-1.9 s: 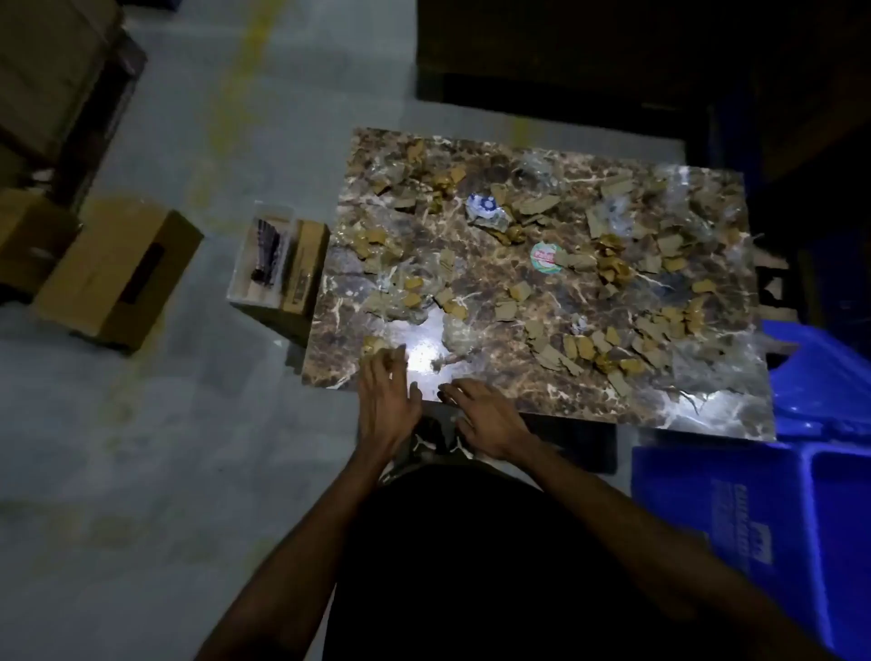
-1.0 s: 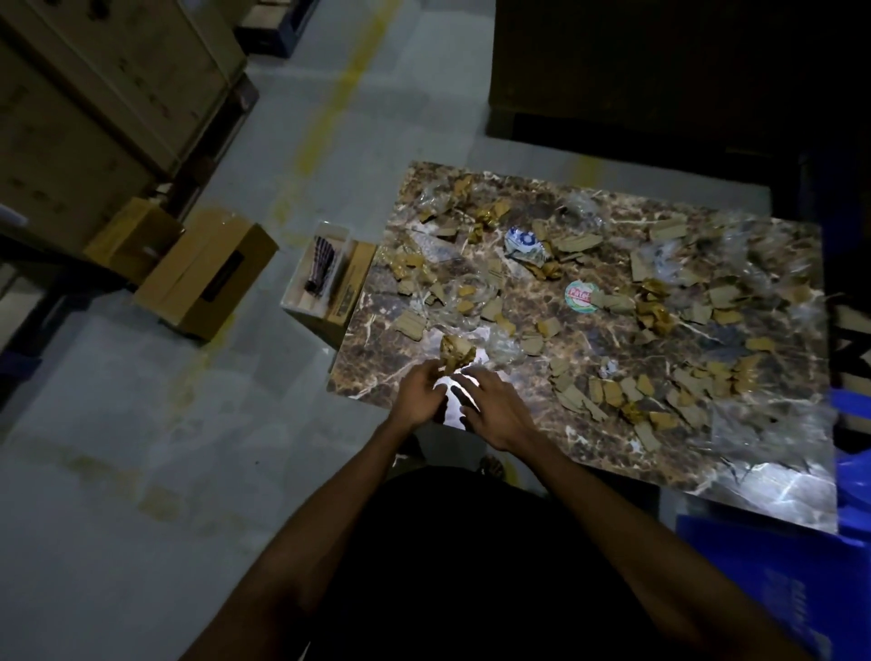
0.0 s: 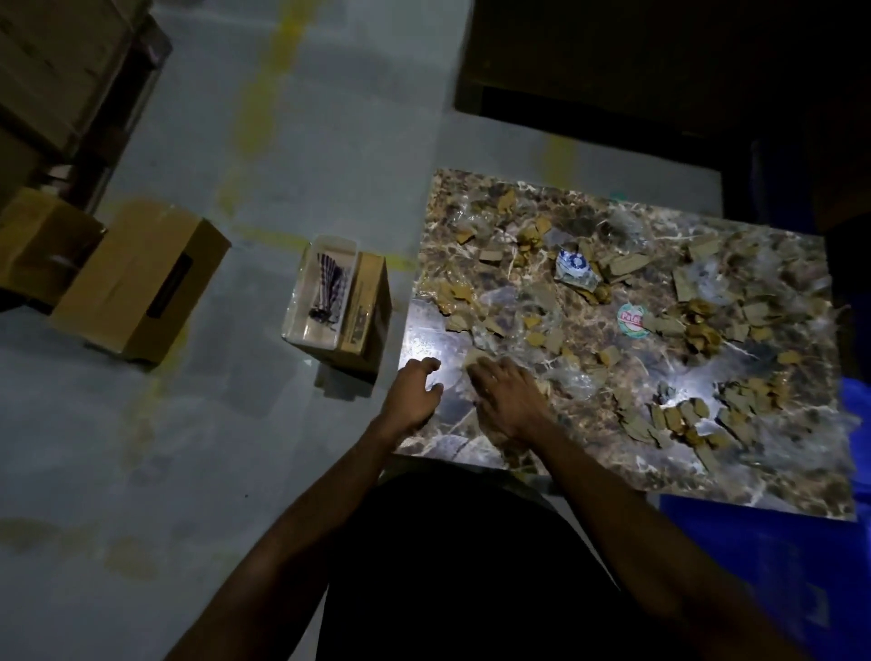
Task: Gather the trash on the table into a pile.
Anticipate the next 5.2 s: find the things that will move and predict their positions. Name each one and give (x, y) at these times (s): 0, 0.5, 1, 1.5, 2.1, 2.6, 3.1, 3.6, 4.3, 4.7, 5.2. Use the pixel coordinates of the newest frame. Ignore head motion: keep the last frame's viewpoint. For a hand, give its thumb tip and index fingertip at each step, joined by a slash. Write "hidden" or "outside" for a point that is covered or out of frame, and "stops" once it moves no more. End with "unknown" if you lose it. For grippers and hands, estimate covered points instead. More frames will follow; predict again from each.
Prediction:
cardboard and clear plastic scraps: (619, 338) (619, 324) (639, 324) (650, 327) (640, 316) (639, 313) (634, 316) (632, 309) (646, 314) (662, 324) (651, 339)
left hand: (439, 387)/(437, 367) (443, 389)/(439, 353) (428, 399)/(432, 341) (443, 361)/(447, 309) (451, 324)/(449, 278) (461, 304)/(453, 267) (446, 347)/(458, 280) (469, 284)/(453, 249) (509, 282)/(504, 265) (524, 320)/(525, 278) (520, 370)/(496, 342)
right hand: (478, 398)/(475, 367) (464, 369)/(467, 342) (497, 361)/(497, 341) (503, 354)/(504, 343) (484, 284)/(493, 259) (492, 267)/(497, 257) (488, 285)/(494, 260) (468, 222)/(468, 194) (526, 299)/(526, 291) (585, 334)/(603, 316) (581, 374)/(610, 365)

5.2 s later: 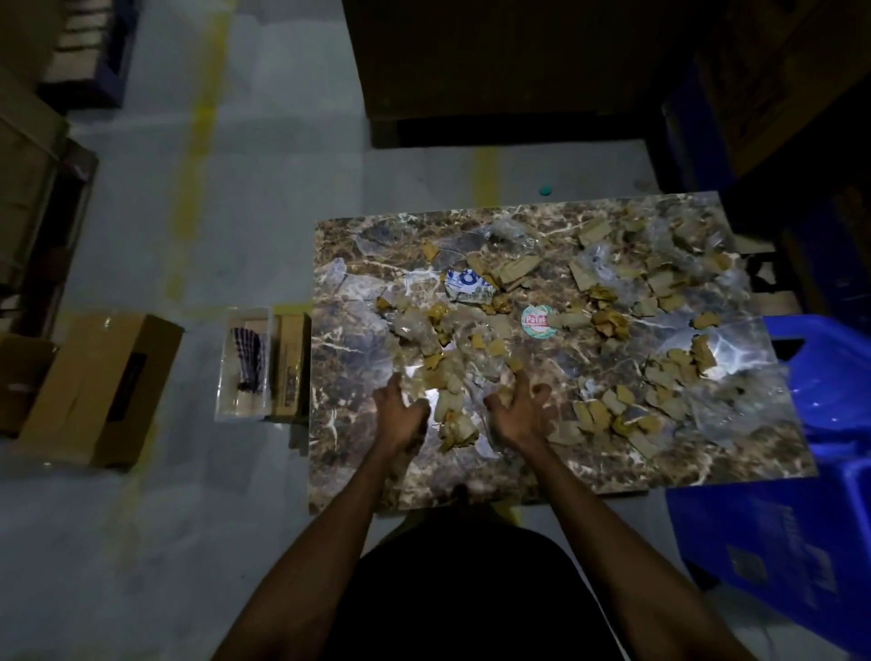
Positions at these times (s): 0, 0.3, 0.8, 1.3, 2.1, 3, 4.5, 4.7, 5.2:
cardboard and clear plastic scraps: (544, 341) (531, 343) (529, 343) (545, 342) (567, 339) (542, 337) (614, 341) (610, 339) (579, 335)
left hand: (425, 402)/(403, 378) (427, 399)/(412, 381) (451, 429)/(435, 409) (468, 426)/(455, 411) (555, 428)/(546, 403) (568, 434)/(560, 411) (682, 438)/(647, 403) (693, 424)/(640, 392) (658, 431)/(576, 398)
right hand: (486, 392)/(520, 373) (479, 386)/(489, 371) (467, 417)/(491, 395) (494, 411)/(510, 383) (601, 416)/(603, 392) (599, 430)/(628, 414) (741, 424)/(775, 385) (707, 421)/(725, 376) (680, 380)/(692, 353)

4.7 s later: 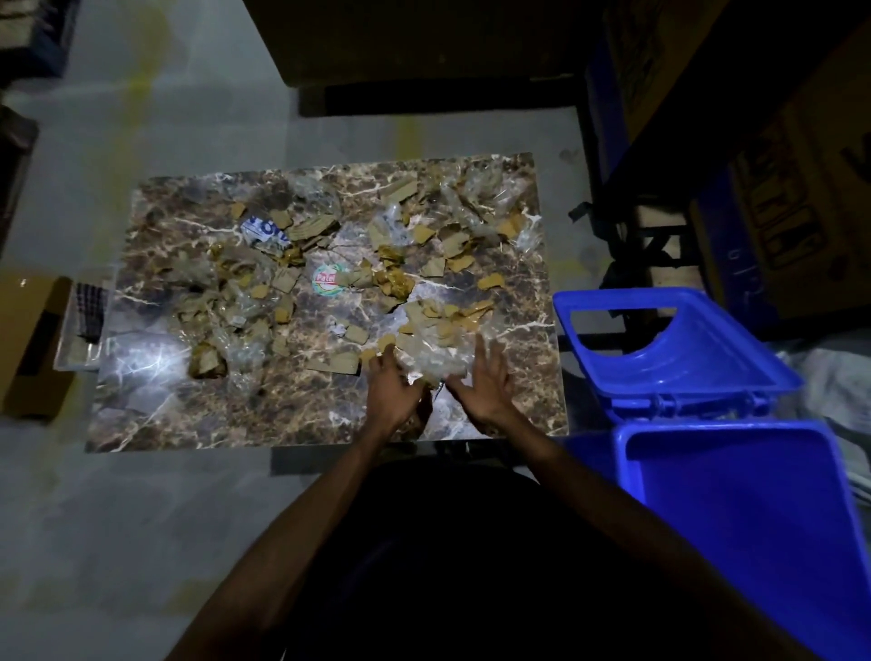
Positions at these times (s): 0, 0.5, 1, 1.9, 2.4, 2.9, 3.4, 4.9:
cardboard and clear plastic scraps: (347, 293) (332, 291) (312, 284) (307, 280) (339, 275) (340, 271) (323, 272) (312, 287)
left hand: (428, 379)/(390, 348) (403, 386)/(340, 353) (372, 353)/(336, 315) (356, 336)/(330, 304) (438, 320)/(410, 288) (429, 300)/(402, 275) (391, 276)/(375, 251) (334, 258)/(331, 241)
right hand: (440, 376)/(478, 334) (421, 336)/(458, 312) (382, 372)/(425, 329) (418, 311)/(437, 296) (450, 309)/(458, 283) (438, 304)/(437, 274) (402, 276)/(411, 264) (363, 218)/(386, 204)

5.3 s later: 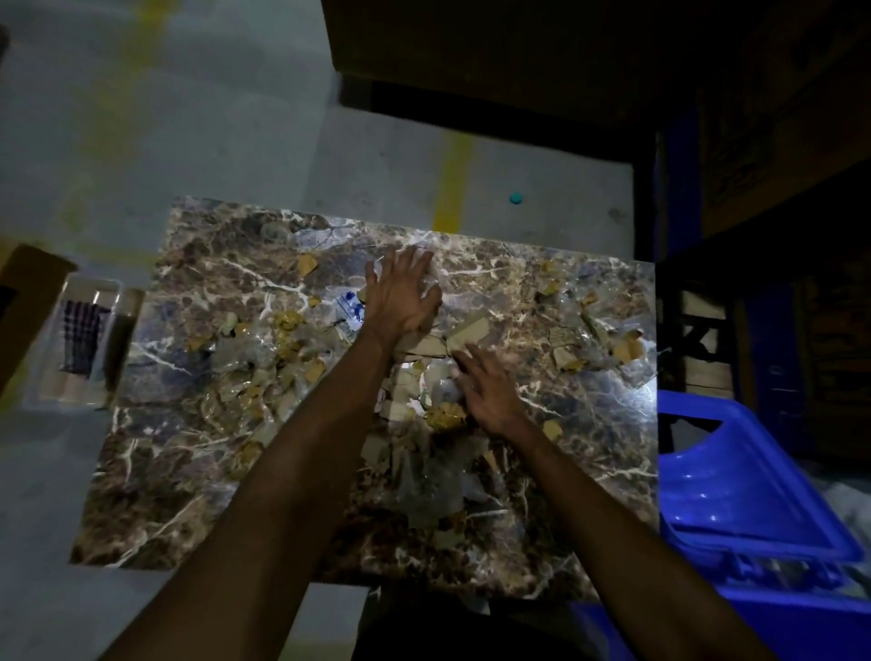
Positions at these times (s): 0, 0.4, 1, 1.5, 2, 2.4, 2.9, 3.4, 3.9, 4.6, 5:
cardboard and clear plastic scraps: (388, 382) (378, 396) (401, 407) (404, 413) (394, 409) (393, 411) (394, 407) (394, 403) (391, 408) (396, 409) (387, 401)
left hand: (435, 287)/(425, 256) (434, 361)/(432, 337) (453, 404)/(442, 376) (509, 426)/(513, 387) (500, 434)/(499, 390) (487, 433)/(486, 389) (487, 415)/(488, 375) (539, 414)/(541, 382) (563, 410)/(558, 390) (535, 411)/(536, 379) (510, 380)/(516, 355)
right hand: (457, 367)/(455, 351) (480, 373)/(479, 357) (587, 376)/(615, 349) (533, 430)/(530, 396) (507, 441)/(504, 408) (509, 371)/(516, 341) (558, 358)/(557, 345) (544, 396)/(545, 373) (602, 378)/(615, 353) (550, 392)/(557, 366) (565, 333)/(555, 331)

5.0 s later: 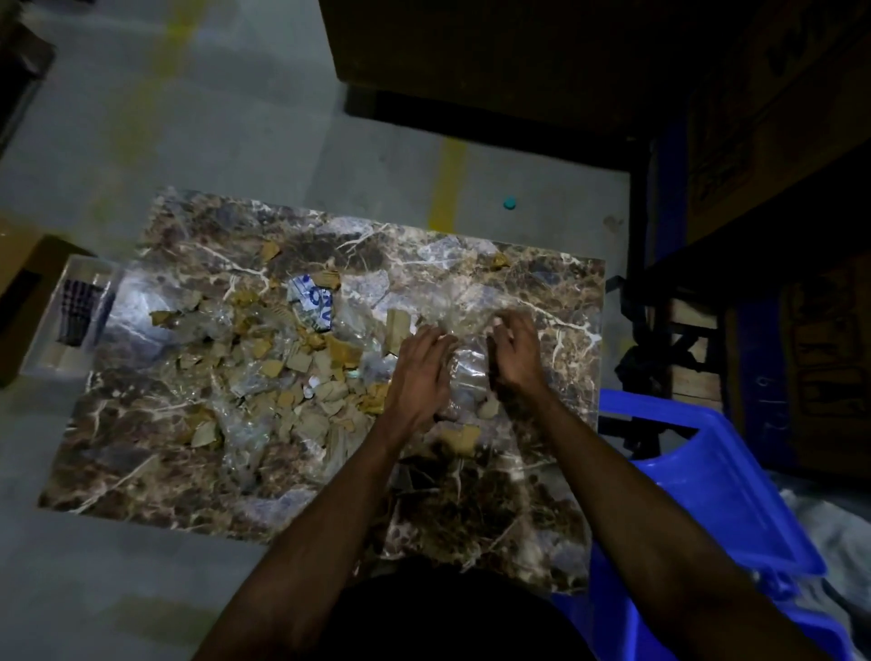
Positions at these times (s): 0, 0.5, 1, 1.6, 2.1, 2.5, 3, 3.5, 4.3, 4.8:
cardboard and clear plastic scraps: (324, 375) (321, 374) (302, 379) (312, 396) (321, 392) (309, 422) (293, 399) (277, 390) (285, 383) (293, 382)
left hand: (441, 361)/(451, 339) (428, 347)/(440, 316) (397, 373)/(400, 345) (340, 444)/(303, 419) (342, 478)/(321, 454) (342, 521)/(345, 519) (236, 487)/(191, 473) (243, 471)/(235, 441) (212, 453)/(166, 432) (238, 434)/(225, 419)
right hand: (500, 321)/(496, 320) (479, 287)/(493, 277) (480, 376)/(490, 357) (460, 439)/(494, 426) (423, 456)/(440, 439) (369, 550)/(356, 537) (326, 546)/(323, 531) (331, 486)/(338, 476) (342, 461)/(383, 430) (348, 430)/(398, 416)

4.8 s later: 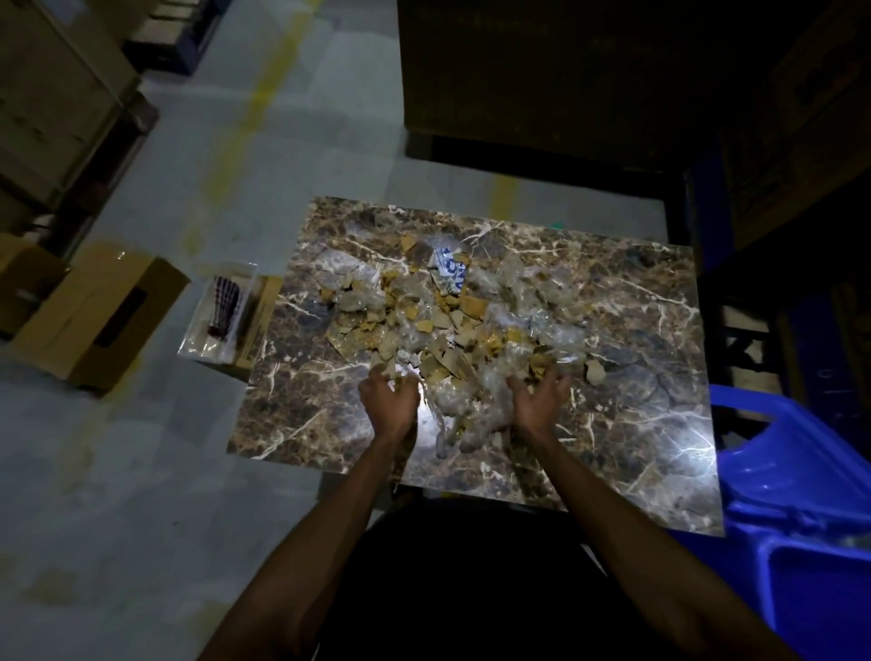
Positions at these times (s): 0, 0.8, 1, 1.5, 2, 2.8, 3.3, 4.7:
blue and white crumpled wrapper: (449, 268) (449, 268) (449, 268) (449, 268) (449, 268) (442, 247) (438, 263) (445, 270)
left hand: (416, 378)/(394, 371) (413, 335)/(376, 319) (422, 322)/(385, 308) (412, 305)/(380, 290) (409, 291)/(392, 280) (401, 281)/(392, 274) (419, 260)/(406, 250) (407, 357)/(406, 347)
right hand: (505, 376)/(542, 367) (518, 332)/(537, 318) (503, 319)/(522, 302) (494, 299)/(508, 285) (473, 285)/(485, 279) (435, 258)/(445, 242) (446, 274)/(448, 271) (505, 393)/(501, 381)

